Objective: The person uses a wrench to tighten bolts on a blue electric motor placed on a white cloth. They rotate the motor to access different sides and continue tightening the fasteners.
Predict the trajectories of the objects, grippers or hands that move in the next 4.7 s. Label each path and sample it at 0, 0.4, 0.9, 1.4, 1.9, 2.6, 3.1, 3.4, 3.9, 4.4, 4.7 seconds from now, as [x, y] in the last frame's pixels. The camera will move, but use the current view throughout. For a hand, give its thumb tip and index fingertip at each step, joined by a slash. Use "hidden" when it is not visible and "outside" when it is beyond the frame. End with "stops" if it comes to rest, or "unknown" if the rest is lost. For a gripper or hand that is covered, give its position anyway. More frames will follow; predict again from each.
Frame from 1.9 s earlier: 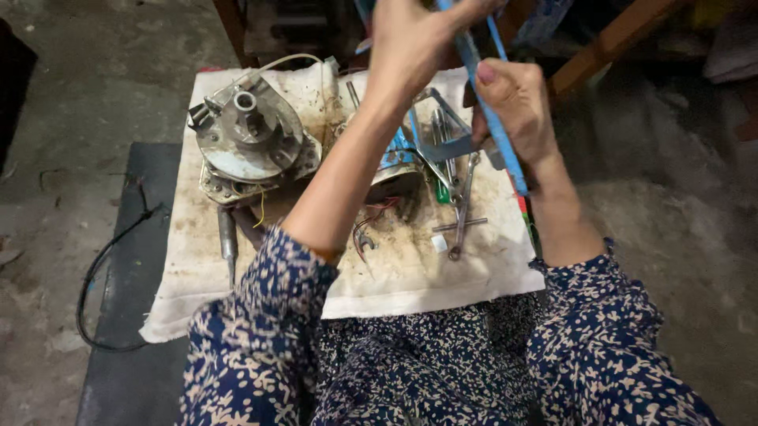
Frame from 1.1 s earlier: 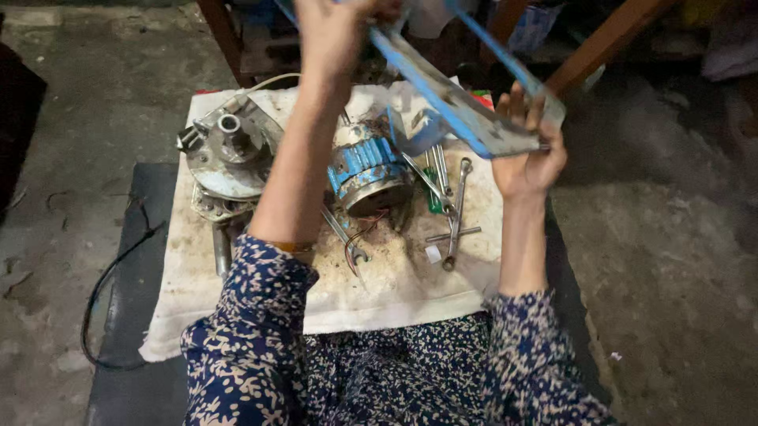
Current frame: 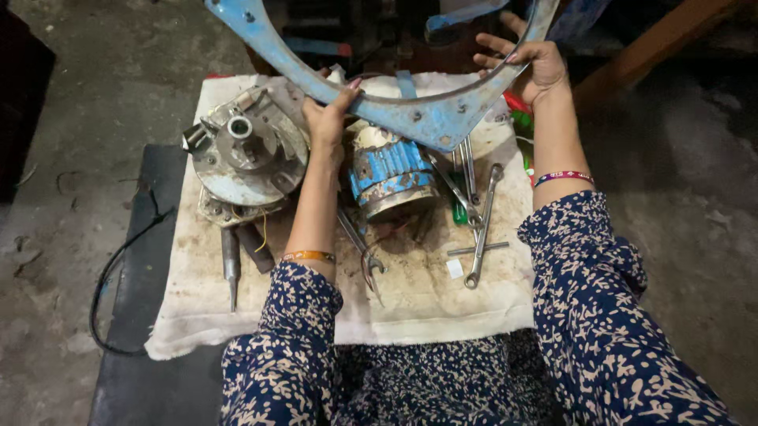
blue metal ring frame: [385, 104] [391, 104] [388, 117] [399, 119] [390, 118] [389, 132] stops
long silver ring wrench: [451, 187] [451, 187] [451, 187] [451, 187] [451, 187] [451, 187] [449, 197] [452, 198] [478, 201] [443, 180] [457, 173]
left hand: [350, 87]/[327, 72] [364, 97]/[328, 96] [428, 188]/[353, 123] [412, 199]/[340, 127] [420, 196]/[351, 131] [418, 187]/[356, 126] [406, 140]/[361, 131] [381, 138]/[358, 132] [378, 140]/[357, 131] stops
right hand: [517, 55]/[503, 9] [509, 73]/[497, 75] [445, 128]/[438, 131] [467, 125]/[458, 126] [468, 127]/[463, 136] [478, 189]/[484, 184] [444, 214]/[463, 194] [445, 201]/[457, 200] [481, 244]/[486, 239] [455, 232]/[454, 197] [464, 219]/[470, 193]

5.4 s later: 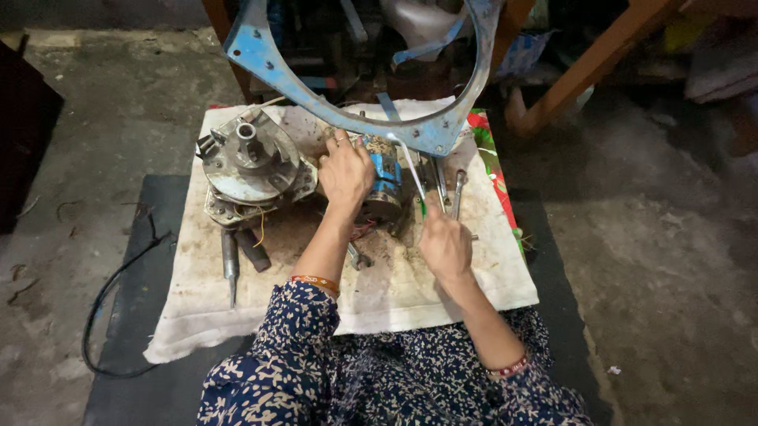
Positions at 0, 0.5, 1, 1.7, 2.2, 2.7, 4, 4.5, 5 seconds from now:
blue electric motor: [379, 178] [378, 178] [366, 179] [368, 176] [364, 172] stops
long silver ring wrench: [417, 181] [428, 161] [425, 172] [421, 156] [428, 175] [403, 171] [426, 142] [416, 152] [397, 174]
left hand: [361, 141]/[345, 138] [362, 147]/[349, 140] [388, 220]/[365, 194] [385, 217]/[367, 192] stops
right hand: [434, 216]/[435, 193] [436, 210]/[438, 187] [439, 206]/[436, 200] [439, 197]/[438, 183] [441, 207]/[432, 189] [429, 206]/[423, 191] [445, 189]/[445, 177] [440, 208]/[439, 192] [424, 210]/[422, 202]

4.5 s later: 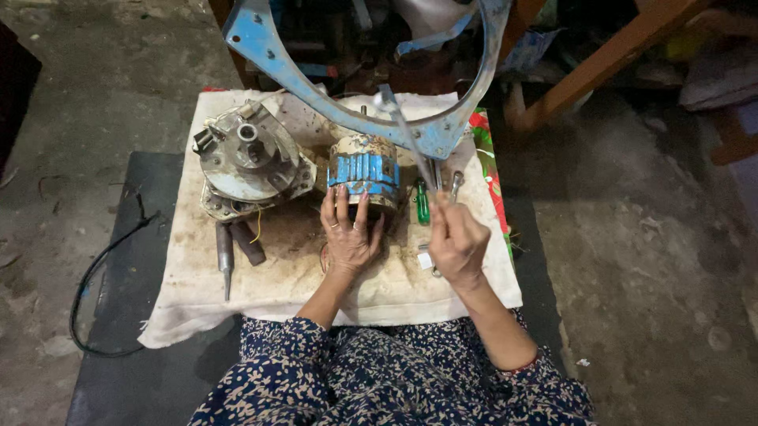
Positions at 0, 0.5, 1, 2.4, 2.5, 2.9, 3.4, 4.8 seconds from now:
long silver ring wrench: [418, 157] [398, 180] [406, 174] [396, 182] [410, 171] [390, 179] [404, 174] [420, 275]
left hand: [380, 217]/[365, 194] [378, 217]/[364, 194] [379, 218]/[365, 195] [380, 218]/[365, 193] [379, 217]/[364, 193] [378, 218]/[364, 194] [379, 218]/[363, 193] [395, 150]/[364, 119]
right hand: [438, 212]/[437, 196] [422, 215]/[420, 207] [429, 209]/[426, 199] [420, 207]/[422, 197] [431, 196]/[436, 187] [418, 206]/[417, 200] [429, 198]/[431, 198] [416, 211]/[434, 196]

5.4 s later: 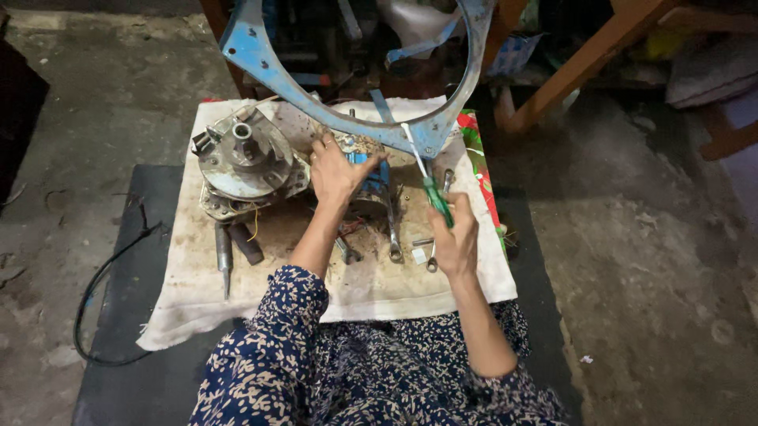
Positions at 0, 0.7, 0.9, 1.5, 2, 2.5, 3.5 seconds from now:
green-handled screwdriver: [429, 186] [389, 191] [391, 189] [384, 185] [380, 178] [382, 178] [393, 181]
right hand: [431, 209]/[437, 205] [391, 199]/[395, 181] [395, 201]/[396, 185] [386, 194]/[390, 179] [379, 186]/[386, 174] [389, 193]/[397, 183] [393, 186]/[397, 172]

